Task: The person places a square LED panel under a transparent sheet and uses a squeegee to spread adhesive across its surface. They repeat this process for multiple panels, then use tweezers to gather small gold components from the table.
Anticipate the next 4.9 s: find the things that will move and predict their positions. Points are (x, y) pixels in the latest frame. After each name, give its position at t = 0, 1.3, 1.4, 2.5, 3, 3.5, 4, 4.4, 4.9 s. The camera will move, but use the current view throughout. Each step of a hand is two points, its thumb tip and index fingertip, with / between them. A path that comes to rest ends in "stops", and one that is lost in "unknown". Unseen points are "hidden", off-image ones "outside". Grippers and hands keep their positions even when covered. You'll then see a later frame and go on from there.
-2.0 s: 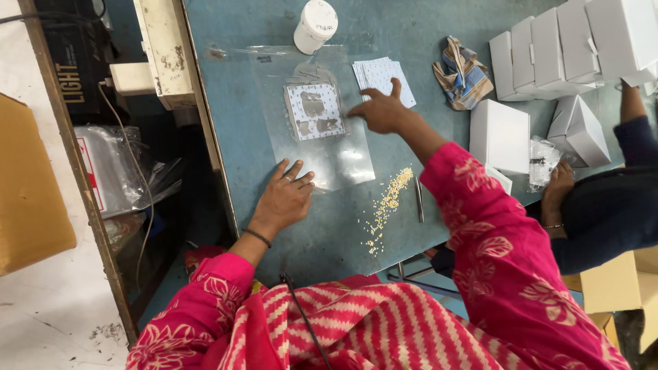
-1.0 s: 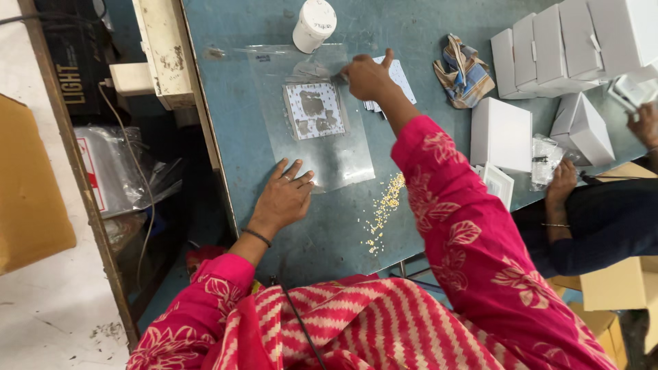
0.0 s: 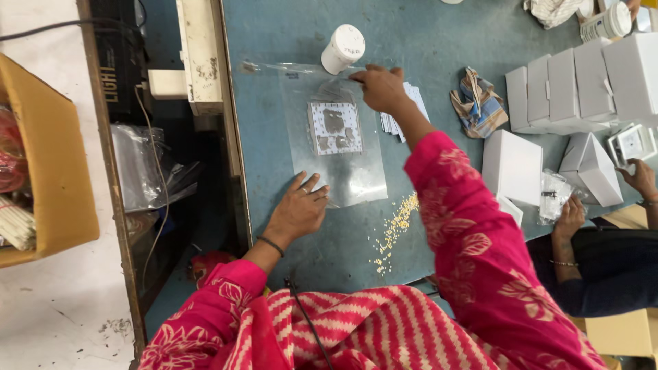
dark flat squeegee: (355, 79) (331, 136) (323, 103) (331, 106) (346, 130) (356, 143) (347, 99) (353, 153) (351, 115)
right hand: (365, 88)/(352, 83) (348, 134)/(329, 131) (345, 115)/(323, 106) (349, 114)/(329, 107) (356, 129)/(340, 125) (370, 145)/(352, 138) (360, 104)/(344, 98) (365, 152)/(349, 151) (362, 114)/(345, 119)

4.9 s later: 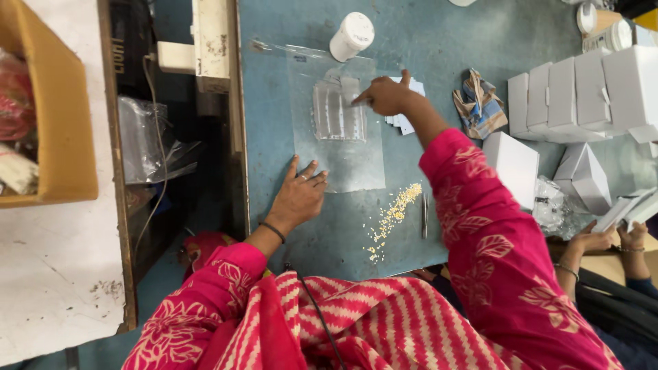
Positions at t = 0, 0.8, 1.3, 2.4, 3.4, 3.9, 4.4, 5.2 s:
dark flat squeegee: (359, 103) (369, 137) (355, 97) (347, 90) (343, 95) (357, 85) (364, 66) (359, 50)
transparent plastic stencil sheet: (336, 119) (336, 119) (336, 119) (336, 119) (336, 119) (336, 119) (336, 119) (376, 86)
left hand: (320, 190)/(323, 181) (320, 190)/(323, 181) (320, 189)/(322, 181) (320, 189)/(323, 181) (323, 184)/(325, 176) (324, 183)/(328, 175) (325, 185)/(328, 176) (387, 102)/(382, 105)
right hand: (370, 102)/(352, 106) (383, 133)/(362, 141) (374, 99)/(348, 93) (366, 95)/(342, 81) (355, 98)/(338, 97) (367, 87)/(351, 86) (372, 74)/(370, 42) (381, 131)/(380, 125)

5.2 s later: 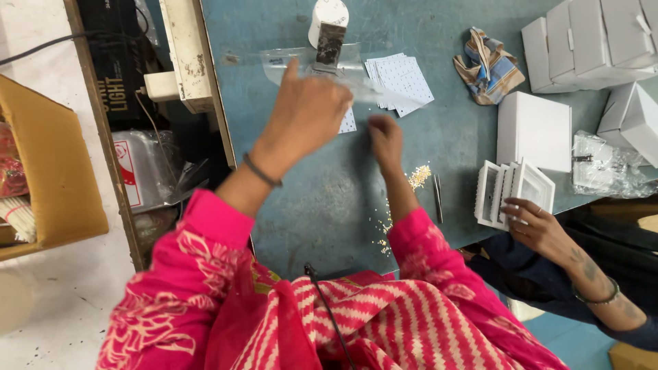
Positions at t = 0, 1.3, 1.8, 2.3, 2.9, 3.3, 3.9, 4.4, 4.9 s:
transparent plastic stencil sheet: (347, 82) (339, 80) (347, 88) (328, 115) (327, 115) (325, 116) (326, 116) (333, 118) (325, 116)
white square LED panel: (405, 84) (403, 101) (329, 136) (322, 119) (322, 110) (319, 109) (321, 109) (330, 109) (328, 104)
left hand: (346, 102)/(344, 105) (341, 103)/(342, 101) (339, 113)/(340, 110) (316, 179)/(320, 173) (307, 188)/(312, 173) (309, 189)/(314, 173) (306, 191)/(312, 173) (322, 189)/(331, 170) (329, 187)/(337, 166)
right hand: (371, 125)/(370, 118) (385, 135)/(433, 95) (359, 145)/(353, 114) (335, 141)/(345, 113) (336, 135)/(346, 104) (333, 130)/(342, 102) (336, 128)/(346, 106) (350, 122)/(359, 103) (348, 120)/(362, 96)

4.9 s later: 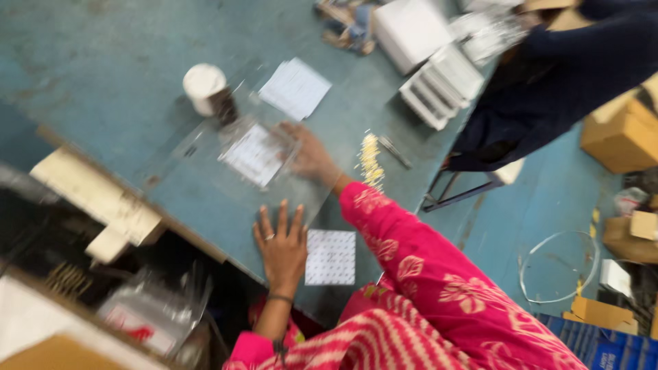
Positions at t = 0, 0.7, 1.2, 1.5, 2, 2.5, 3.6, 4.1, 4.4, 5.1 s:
white square LED panel: (254, 155) (246, 163) (248, 164) stops
left hand: (306, 228)/(300, 206) (294, 241)/(290, 222) stops
right hand: (281, 155)/(277, 128) (274, 167)/(264, 143) (280, 168)/(270, 146) (283, 169)/(271, 146) (289, 165)/(272, 144) (288, 166)/(272, 146) (290, 167)/(273, 145) stops

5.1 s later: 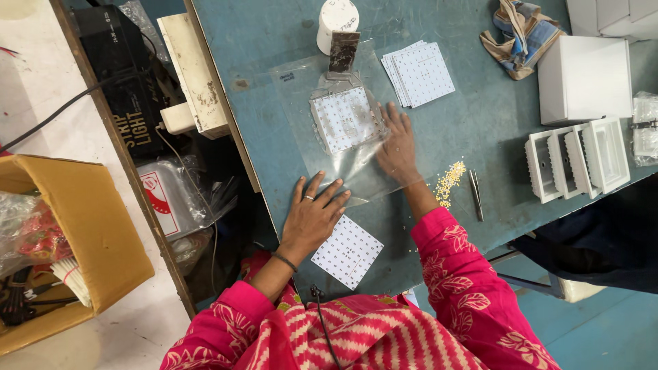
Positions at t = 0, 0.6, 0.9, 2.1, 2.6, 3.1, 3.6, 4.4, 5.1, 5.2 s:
right hand: (382, 144)/(377, 113) (376, 135)/(373, 113) (381, 139)/(379, 111) (382, 140)/(373, 115) (373, 132)/(370, 112) (372, 134)/(370, 112) (379, 134)/(374, 112) (372, 136)/(371, 112) stops

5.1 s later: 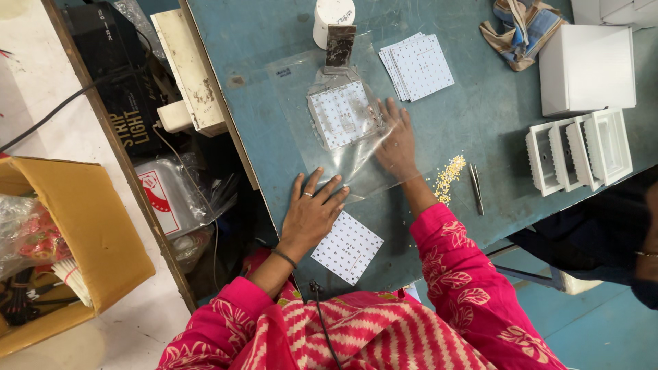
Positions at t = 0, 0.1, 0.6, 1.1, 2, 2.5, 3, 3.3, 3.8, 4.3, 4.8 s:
dark flat squeegee: (339, 48) (339, 48) (339, 48) (339, 48) (339, 48) (339, 48) (339, 48) (339, 48) (339, 48) (351, 69) (368, 50)
right hand: (369, 131)/(369, 108) (369, 132)/(369, 108) (369, 131)/(368, 108) (368, 130)/(371, 107) (379, 137)/(372, 105) (374, 130)/(375, 104) (408, 157)/(399, 135) (441, 152)/(430, 134) (355, 65)/(383, 2) (355, 72)/(349, 68) (374, 59)/(382, 48)

